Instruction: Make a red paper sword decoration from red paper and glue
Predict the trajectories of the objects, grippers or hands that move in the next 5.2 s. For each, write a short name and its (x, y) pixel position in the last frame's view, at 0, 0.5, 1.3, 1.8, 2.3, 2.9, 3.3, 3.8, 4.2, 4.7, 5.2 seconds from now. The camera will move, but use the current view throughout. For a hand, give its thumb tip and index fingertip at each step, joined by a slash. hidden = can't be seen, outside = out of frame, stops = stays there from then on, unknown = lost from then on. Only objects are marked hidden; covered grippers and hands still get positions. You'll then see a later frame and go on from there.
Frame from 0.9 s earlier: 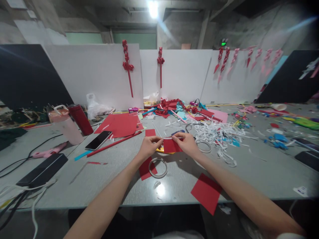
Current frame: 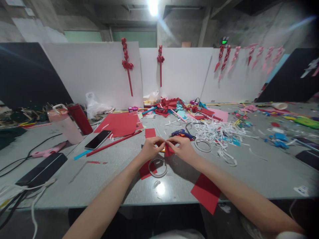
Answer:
red paper sheet with taped edge: (169, 149) (169, 150) (169, 148) (168, 147) (167, 149) (169, 145) (165, 136) (155, 131) (159, 137) stops
thin white tape roll: (158, 167) (158, 167) (158, 167) (158, 167) (158, 167) (158, 167) (158, 167) (154, 162) (166, 137) stops
left hand: (165, 144)/(167, 145) (165, 145)/(167, 146) (164, 143)/(164, 145) (164, 141)/(164, 143) (164, 139)/(163, 143) (159, 139)/(164, 131) (157, 135)/(159, 135) (147, 133)/(152, 131) (155, 136)/(160, 131) (160, 138)/(164, 133) (162, 136)/(162, 137)
right hand: (168, 142)/(165, 144) (168, 144)/(166, 146) (170, 141)/(169, 143) (168, 144)/(163, 140) (167, 143)/(164, 142) (169, 138)/(167, 138) (173, 134)/(171, 135) (158, 166)/(158, 166) (168, 143)/(168, 143) stops

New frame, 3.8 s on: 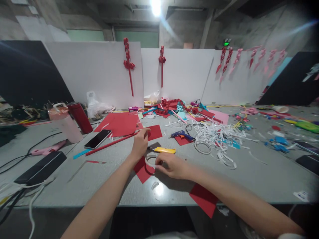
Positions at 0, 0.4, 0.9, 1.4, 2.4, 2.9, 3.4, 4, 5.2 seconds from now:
red paper sheet with taped edge: (155, 132) (159, 137) (161, 139) (160, 138) (163, 143) (163, 141) (164, 144) (164, 144) (163, 141)
thin white tape roll: (153, 163) (166, 138) (169, 138) (167, 139) (172, 145) (172, 147) (172, 147) (172, 147) (169, 139)
left hand: (147, 134)/(151, 131) (155, 137)/(160, 132) (160, 139)/(163, 134) (162, 137)/(162, 138) (161, 139)/(161, 132) (162, 140)/(161, 141) (165, 141)/(167, 143) (165, 142)/(168, 144) (161, 137)/(162, 142)
right hand: (157, 167)/(157, 167) (168, 144)/(167, 145) (168, 143)/(167, 143) (167, 144)/(166, 144) (169, 139)/(169, 141) (167, 141)/(167, 143) (167, 140)/(167, 143) (167, 140)/(167, 143) (168, 139)/(168, 133)

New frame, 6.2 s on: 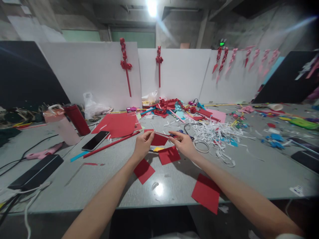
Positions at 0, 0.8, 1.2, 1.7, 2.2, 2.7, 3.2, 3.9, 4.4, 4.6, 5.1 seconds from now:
red paper sheet with taped edge: (159, 139) (160, 141) (160, 141) (162, 145) (160, 153) (163, 157) (164, 155) (159, 144) (151, 136) (154, 141) (154, 142)
thin white tape roll: (171, 136) hidden hidden hidden hidden hidden hidden (158, 132) (144, 125) (148, 129) (149, 130)
yellow utility knife: (157, 149) (157, 149) (157, 149) (157, 149) (157, 149) (157, 149) (157, 149) (167, 150) (169, 133) (168, 134) (166, 137)
left hand: (155, 133)/(157, 135) (155, 132)/(156, 135) (155, 132)/(156, 135) (161, 142)/(162, 141) (164, 145)/(164, 145) (166, 145)/(166, 150) (167, 147)/(167, 150) (158, 135)/(159, 138) (147, 129)/(148, 128) (150, 132)/(151, 133) (150, 134)/(152, 135)
right hand: (170, 137)/(169, 133) (170, 137)/(169, 137) (170, 137)/(170, 138) (167, 143)/(167, 144) (168, 143)/(165, 141) (169, 142)/(167, 144) (169, 142)/(167, 144) (164, 150)/(163, 147) (172, 138)/(170, 137) (172, 137)/(167, 136) (169, 139)/(164, 139)

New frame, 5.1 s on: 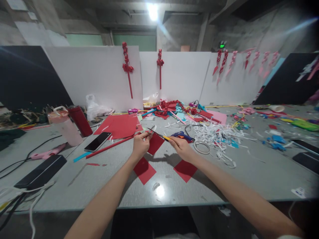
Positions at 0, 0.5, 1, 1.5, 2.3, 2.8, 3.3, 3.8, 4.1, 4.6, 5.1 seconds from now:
red paper sheet with taped edge: (155, 143) (156, 144) (155, 144) (156, 144) (161, 149) (162, 151) (157, 147) (156, 143) (149, 136) (146, 135) (164, 152)
thin white tape roll: (151, 131) (151, 134) (151, 132) (155, 133) (165, 140) (169, 137) (172, 137) (164, 148) stops
yellow utility knife: (166, 138) (166, 140) (171, 133) (165, 152) (169, 155) (169, 155) (169, 155) (169, 155) (169, 155) (159, 154) (160, 159)
red paper square: (185, 170) (185, 170) (185, 170) (185, 170) (185, 170) (185, 170) (185, 170) (185, 170) (187, 171) (159, 181) (160, 181)
left hand: (151, 135)/(153, 136) (152, 137)/(154, 140) (152, 136)/(154, 136) (152, 137)/(156, 138) (163, 143)/(164, 136) (163, 144)/(163, 147) (158, 139)/(158, 141) (154, 135)/(155, 136) (144, 130)/(144, 130) (140, 129)/(141, 129) (165, 143)/(164, 145)
right hand: (170, 141)/(165, 140) (168, 142)/(163, 140) (174, 136)/(170, 137) (166, 146)/(166, 147) (166, 143)/(166, 144) (167, 142)/(166, 143) (171, 141)/(170, 142) (168, 148)/(168, 150) (185, 177)/(186, 168) (160, 185)/(165, 179) (167, 143)/(168, 145)

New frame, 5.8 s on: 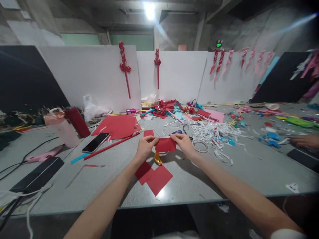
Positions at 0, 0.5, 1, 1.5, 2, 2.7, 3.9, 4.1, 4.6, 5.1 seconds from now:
left hand: (160, 138)/(159, 141) (164, 142)/(164, 144) (164, 143)/(166, 144) (163, 147)/(167, 146) (162, 147)/(167, 146) (163, 147)/(166, 146) (154, 137)/(155, 138) (155, 138)/(156, 138) (157, 140)/(159, 140) (159, 141)/(161, 142)
right hand: (171, 135)/(170, 139) (168, 139)/(166, 142) (167, 144)/(163, 144) (166, 146)/(164, 147) (165, 146)/(164, 148) (166, 147)/(164, 148) (176, 135)/(176, 137) (173, 136)/(173, 138) (170, 140)/(166, 138) (167, 142)/(167, 135)

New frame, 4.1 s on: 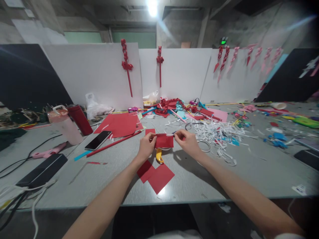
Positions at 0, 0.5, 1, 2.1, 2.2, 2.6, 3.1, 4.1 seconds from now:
left hand: (157, 137)/(158, 137) (159, 139)/(161, 139) (161, 140)/(162, 141) (159, 135)/(158, 136) (162, 137)/(160, 137) (160, 136)/(158, 136) (161, 138)/(160, 137) (163, 140)/(162, 139)
right hand: (175, 135)/(175, 137) (172, 139)/(168, 137) (169, 141)/(169, 134) (168, 139)/(166, 141) (168, 139)/(166, 141) (167, 144)/(167, 133) (167, 145)/(167, 132) (170, 138)/(171, 132)

